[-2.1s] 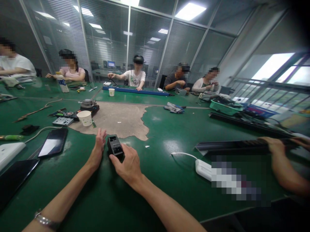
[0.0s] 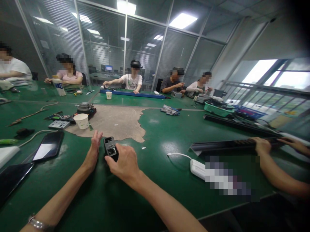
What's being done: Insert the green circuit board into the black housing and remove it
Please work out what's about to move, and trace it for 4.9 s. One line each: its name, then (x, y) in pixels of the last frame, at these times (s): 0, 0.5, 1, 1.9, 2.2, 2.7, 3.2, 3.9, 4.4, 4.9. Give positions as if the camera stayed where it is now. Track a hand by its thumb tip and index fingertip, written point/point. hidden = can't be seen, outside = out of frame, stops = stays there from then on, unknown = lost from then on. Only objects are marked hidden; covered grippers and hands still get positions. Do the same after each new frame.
black plastic housing: (111, 149) (111, 154) (116, 146) (134, 148) (134, 148) (121, 147) (111, 151) (112, 153) (127, 144) (129, 147)
right hand: (108, 157)/(115, 152) (107, 166)/(116, 153) (115, 152)/(118, 148) (130, 158)/(141, 145) (132, 156)/(138, 146) (118, 153)/(123, 150) (107, 160)/(116, 147) (108, 160)/(116, 150) (125, 148)/(129, 144) (130, 155)/(135, 150)

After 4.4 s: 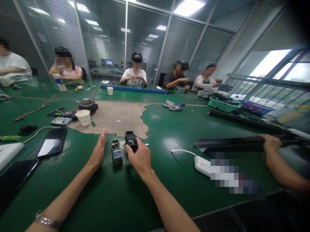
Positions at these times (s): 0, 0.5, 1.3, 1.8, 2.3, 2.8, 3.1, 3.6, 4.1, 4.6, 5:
black plastic housing: (131, 141) (133, 144) (127, 140) (113, 146) (113, 152) (115, 150) (119, 143) (131, 146) (133, 145) (134, 145) (118, 145)
green circuit board: (117, 153) (117, 153) (117, 153) (117, 153) (117, 153) (117, 153) (117, 153) (116, 152) (116, 153) (114, 153) (111, 157)
left hand: (103, 136)/(105, 129) (103, 136)/(106, 129) (99, 135)/(103, 129) (98, 134)/(103, 128) (101, 135)/(107, 130) (101, 135)/(107, 130) (100, 135)/(107, 130) (115, 156)/(113, 133) (117, 164)/(114, 134) (114, 154)/(107, 130) (93, 134)/(92, 124)
right hand: (129, 145)/(133, 140) (134, 152)/(138, 147) (126, 146)/(130, 144) (110, 154)/(119, 149) (108, 161)/(120, 151) (109, 159)/(119, 153) (116, 149)/(123, 145) (130, 152)/(135, 148) (132, 153)/(138, 148) (132, 152)/(137, 147) (115, 151)/(121, 147)

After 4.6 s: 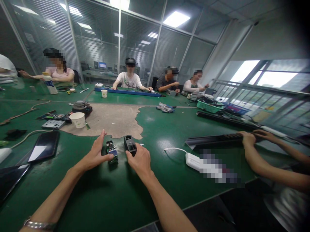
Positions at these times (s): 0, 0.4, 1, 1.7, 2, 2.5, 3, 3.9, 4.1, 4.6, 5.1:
black plastic housing: (130, 145) (115, 145) (110, 150) (113, 146) (126, 142) (127, 146) (127, 145) (110, 152) (112, 153) (111, 147) (127, 145)
left hand: (111, 154)/(104, 131) (90, 136)/(88, 126) (92, 135)/(92, 127) (94, 135)/(94, 127) (94, 136)/(95, 128) (94, 136)/(94, 128) (91, 135)/(93, 128) (92, 135)/(95, 128) (92, 135)/(96, 128) (95, 136)/(100, 130) (93, 135)/(98, 130)
right hand: (129, 151)/(133, 146) (112, 150)/(118, 147) (106, 160)/(116, 147) (113, 151)/(117, 148) (126, 147)/(128, 144) (125, 154)/(132, 146) (127, 150)/(128, 146) (108, 164)/(116, 149) (107, 163)/(118, 147) (110, 155)/(114, 146) (125, 151)/(131, 144)

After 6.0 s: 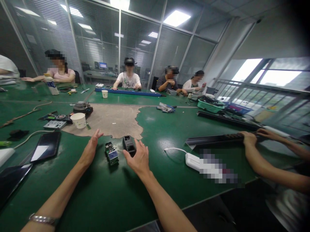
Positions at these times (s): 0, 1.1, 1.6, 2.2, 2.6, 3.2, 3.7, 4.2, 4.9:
black plastic housing: (129, 145) (108, 150) (110, 153) (125, 143) (128, 147) (128, 147) (111, 144) (107, 150) (109, 152)
right hand: (125, 152)/(134, 140) (107, 158)/(112, 145) (107, 163)/(114, 149) (125, 150)/(129, 141) (128, 156)/(134, 145) (127, 155)/(133, 145) (112, 154)/(117, 142) (106, 161)/(111, 145) (106, 161)/(112, 148)

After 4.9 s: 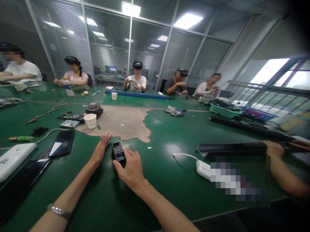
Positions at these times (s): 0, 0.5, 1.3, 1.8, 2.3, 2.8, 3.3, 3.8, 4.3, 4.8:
black plastic housing: (118, 153) (137, 147) (137, 149) (122, 146) (117, 154) (117, 154) (131, 141) (137, 150) (137, 149) (121, 148)
right hand: (116, 162)/(122, 150) (136, 152)/(140, 143) (136, 157)/(143, 147) (121, 154)/(126, 145) (115, 164)/(121, 151) (114, 166)/(123, 149) (130, 149)/(134, 138) (137, 156)/(141, 146) (137, 157)/(142, 146) (120, 156)/(125, 145)

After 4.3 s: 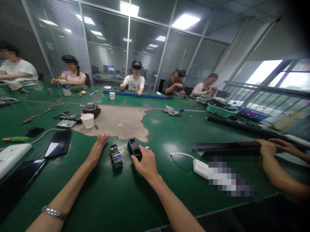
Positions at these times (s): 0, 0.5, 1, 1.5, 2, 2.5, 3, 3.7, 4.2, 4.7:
black plastic housing: (134, 148) (119, 147) (115, 154) (115, 154) (132, 144) (134, 149) (133, 150) (117, 150) (115, 154) (116, 155)
right hand: (134, 156)/(139, 146) (117, 156)/(122, 144) (113, 164)/(120, 149) (113, 164)/(122, 147) (131, 151)/(135, 140) (133, 157)/(138, 146) (133, 158)/(138, 147) (116, 158)/(121, 148) (113, 165)/(119, 150) (114, 165)/(121, 152)

